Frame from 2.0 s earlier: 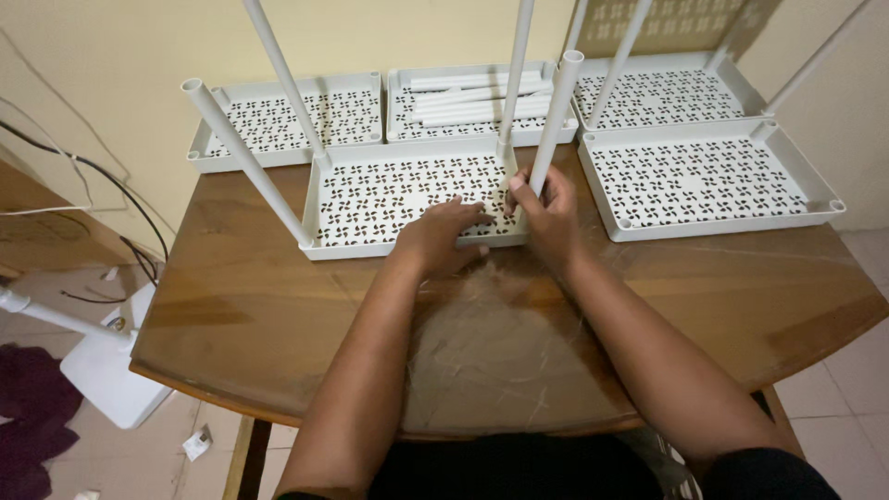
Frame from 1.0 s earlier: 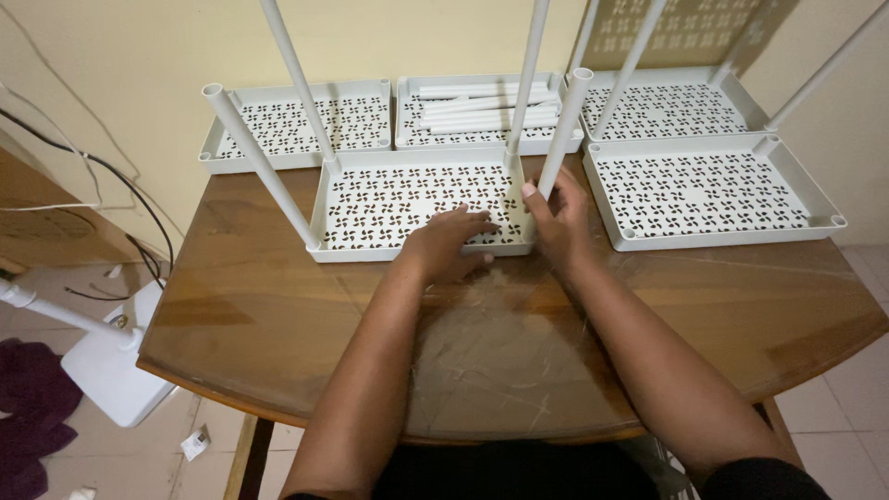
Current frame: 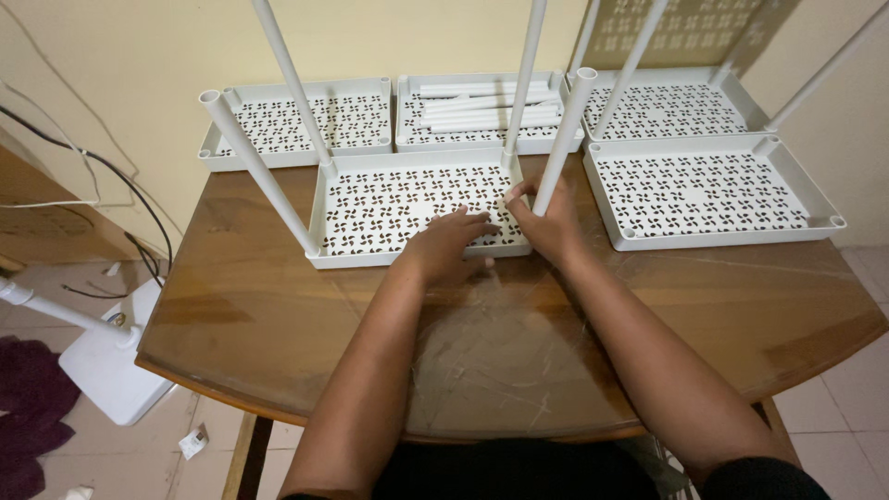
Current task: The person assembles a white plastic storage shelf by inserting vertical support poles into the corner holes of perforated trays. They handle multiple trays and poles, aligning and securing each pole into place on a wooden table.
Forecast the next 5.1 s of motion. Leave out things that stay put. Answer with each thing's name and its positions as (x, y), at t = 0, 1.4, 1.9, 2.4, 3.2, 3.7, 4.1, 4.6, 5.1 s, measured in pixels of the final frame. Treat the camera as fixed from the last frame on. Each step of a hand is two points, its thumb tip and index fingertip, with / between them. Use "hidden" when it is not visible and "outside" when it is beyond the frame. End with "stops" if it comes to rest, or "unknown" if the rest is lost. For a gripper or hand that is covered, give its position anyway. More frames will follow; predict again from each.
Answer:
white perforated tray with four poles: (420, 208) (373, 224) (371, 225) (354, 221) (297, 218) (285, 216) (272, 209) (276, 206) (281, 207)
left hand: (489, 267)/(497, 229) (473, 241)/(455, 212) (472, 241)/(456, 209) (454, 235)/(443, 214) (386, 263)/(390, 255) (389, 271)/(374, 232) (374, 260)/(361, 227) (380, 259)/(364, 230) (382, 241)/(351, 209)
right hand: (507, 198)/(519, 198) (472, 259)/(468, 219) (471, 263)/(469, 233) (451, 251)/(452, 228) (427, 289)/(414, 229) (420, 286)/(409, 240) stops

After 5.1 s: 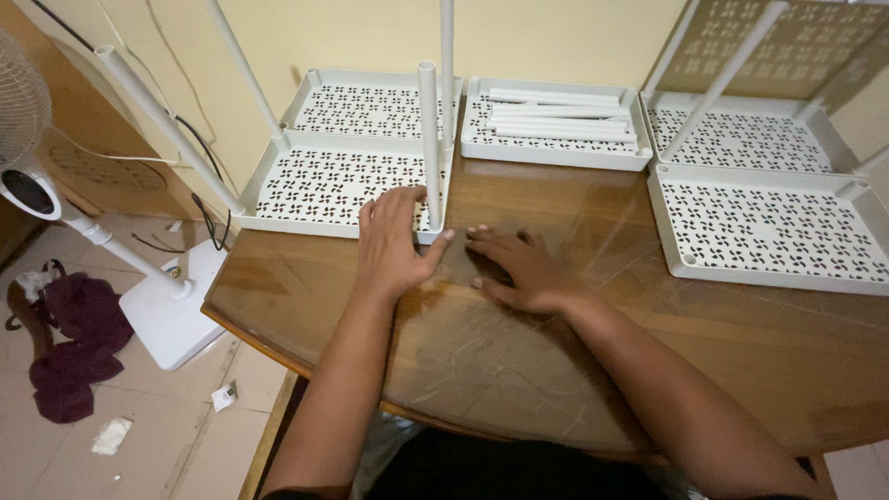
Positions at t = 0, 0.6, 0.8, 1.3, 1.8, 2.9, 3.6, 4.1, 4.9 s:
white perforated tray: (772, 229) (772, 229) (772, 229) (772, 229) (788, 221) (748, 232) (633, 231) (629, 229) (566, 213)
left hand: (447, 230)/(421, 195) (510, 275)/(519, 234) (510, 273)/(521, 227) (558, 257)/(563, 218) (556, 264)/(562, 228) (538, 273)/(558, 233) (562, 244)/(555, 186) (566, 279)/(571, 269) (561, 260)/(546, 222)
right hand: (477, 284)/(471, 239) (505, 286)/(490, 257) (513, 270)/(507, 252) (563, 230)/(559, 221) (650, 184)/(666, 175) (619, 223)/(633, 202) (555, 216)/(543, 197) (614, 224)/(629, 206) (552, 219)/(566, 211)

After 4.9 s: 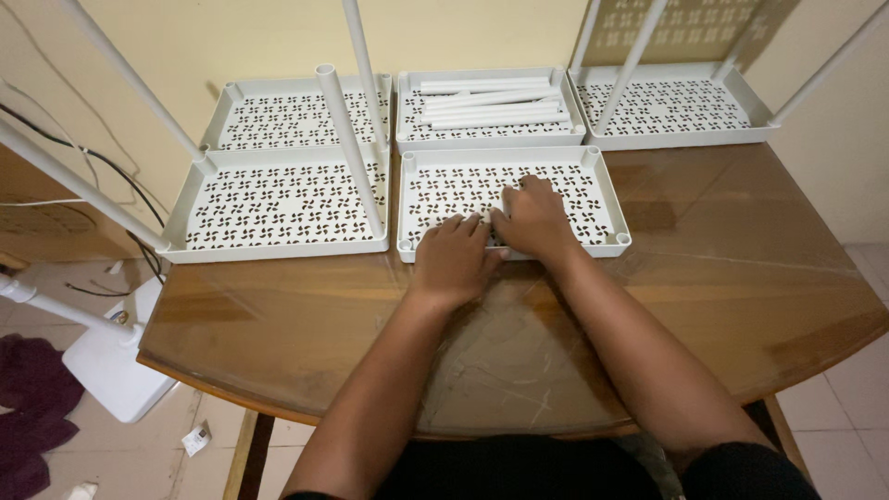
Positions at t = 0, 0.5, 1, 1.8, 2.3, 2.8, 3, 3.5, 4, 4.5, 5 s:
white perforated tray: (510, 203) (501, 197) (495, 187) (487, 218) (487, 218) (487, 218) (487, 218) (489, 228) stops
white plastic pole: hidden hidden hidden (474, 119) (489, 125) (544, 45) (608, 28) (647, 63) (645, 69) (635, 74) (632, 72)
left hand: (506, 252)/(487, 216) (491, 246)/(476, 217) (489, 219)/(475, 207) (485, 205)/(480, 187) (483, 206)/(480, 182) (487, 203)/(484, 178) (508, 215)/(500, 189) (529, 240)/(529, 197) (538, 255)/(531, 198) (541, 236)/(540, 191) (539, 237)/(539, 192)
right hand: (494, 212)/(507, 202) (493, 214)/(503, 209) (491, 210)/(500, 205) (492, 127)/(494, 123) (495, 126)/(494, 123) (539, 65)/(546, 49) (593, 56)/(595, 40) (627, 69)/(624, 80) (622, 71)/(620, 90) (611, 65)/(605, 110) (604, 67)/(613, 102)

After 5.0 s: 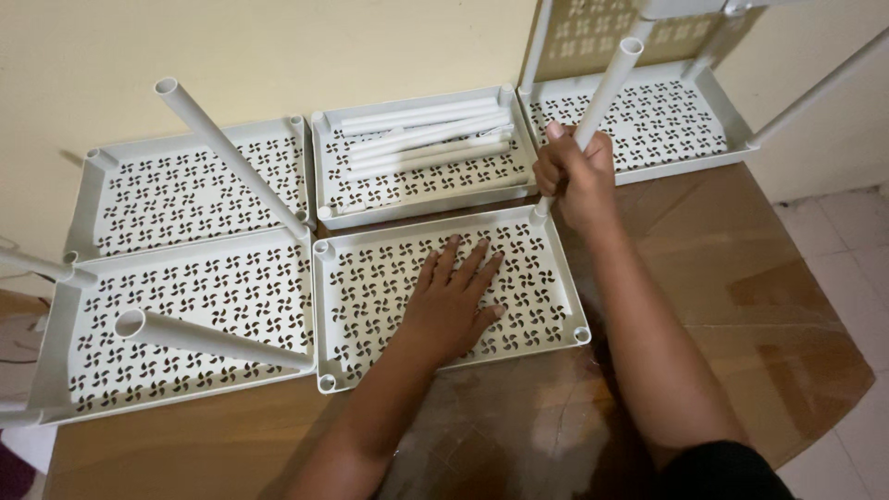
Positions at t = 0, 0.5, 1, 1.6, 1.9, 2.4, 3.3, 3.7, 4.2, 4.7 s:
white perforated tray: (444, 296) (445, 300) (445, 301) (446, 299) (447, 299) (450, 297) (452, 291) (448, 293) (488, 293) (517, 291)
white plastic pole: (588, 128) (586, 131) (583, 128) (588, 122) (586, 127) (573, 130) (431, 169) stops
white plastic pole: hidden hidden hidden hidden hidden hidden (405, 168) (411, 167) (390, 142) (396, 133)
left hand: (501, 310)/(497, 255) (503, 310)/(498, 255) (502, 311)/(498, 257) (502, 309)/(499, 255) (501, 311)/(498, 254) (500, 310)/(495, 256) (471, 302)/(459, 264) (452, 347)/(435, 274) (492, 335)/(467, 273) (466, 307)/(455, 309)
right hand: (555, 127)/(569, 164) (557, 129)/(549, 170) (548, 127)/(548, 172) (545, 134)/(564, 168) (545, 140)/(559, 170) (551, 157)/(563, 140) (433, 184)/(433, 177) (423, 170)/(426, 167) (390, 151)/(396, 143) (380, 135)/(391, 163)

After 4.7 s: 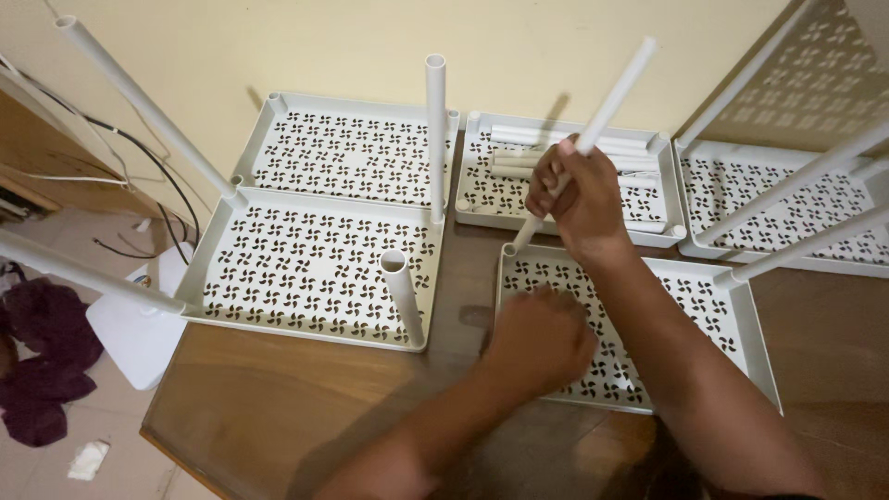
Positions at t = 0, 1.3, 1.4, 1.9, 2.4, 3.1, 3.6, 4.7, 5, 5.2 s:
white plastic pole: (583, 144) (544, 173) (541, 171) (535, 172) stops
left hand: (586, 334)/(566, 332) (500, 263)/(504, 234) (499, 262)/(504, 234) (507, 265)/(505, 231) (502, 263)/(507, 250) (498, 263)/(504, 239) (514, 261)/(509, 246) (499, 265)/(507, 235) stops
right hand: (567, 143)/(564, 172) (508, 176)/(530, 206) (504, 177)/(536, 205) (513, 181)/(507, 202) (499, 185)/(506, 227) (498, 194)/(508, 219) (501, 185)/(502, 221) (558, 150)/(527, 171) (567, 171)/(569, 151) (571, 180)/(566, 155)

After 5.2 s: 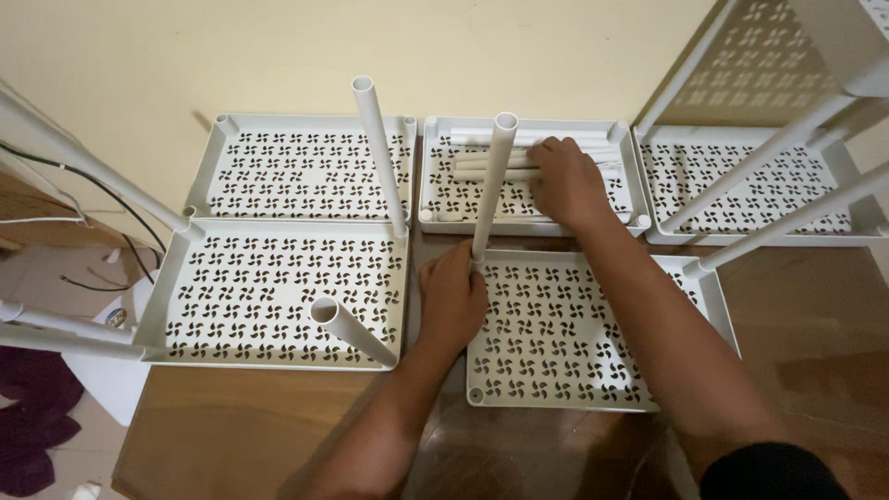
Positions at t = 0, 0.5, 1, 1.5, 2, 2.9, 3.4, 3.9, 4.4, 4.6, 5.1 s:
white perforated tray: (597, 329) (594, 327) (593, 328) (590, 328) (619, 345) (612, 356) (614, 353) (616, 349) (618, 359) stops
white plastic pole: (517, 174) (520, 187) (530, 175) (601, 154) (585, 288) (519, 337) (508, 329) (501, 320) (507, 328) stops
left hand: (472, 275)/(480, 245) (473, 271)/(477, 246) (473, 273)/(475, 246) (494, 286)/(465, 237) (510, 414)/(501, 363) (491, 407)/(496, 359) (494, 409)/(497, 359) (487, 407)/(489, 354) (493, 414)/(492, 366) (493, 420)/(491, 373) (489, 414)/(492, 370)
right hand: (537, 183)/(530, 158) (530, 197)/(524, 174) (536, 190)/(538, 182) (589, 172)/(591, 159) (586, 292)/(559, 279) (482, 345)/(496, 385) (479, 349)/(495, 378) (472, 340)/(484, 369) (472, 338)/(490, 384) (468, 339)/(493, 383) (472, 352)/(495, 381)

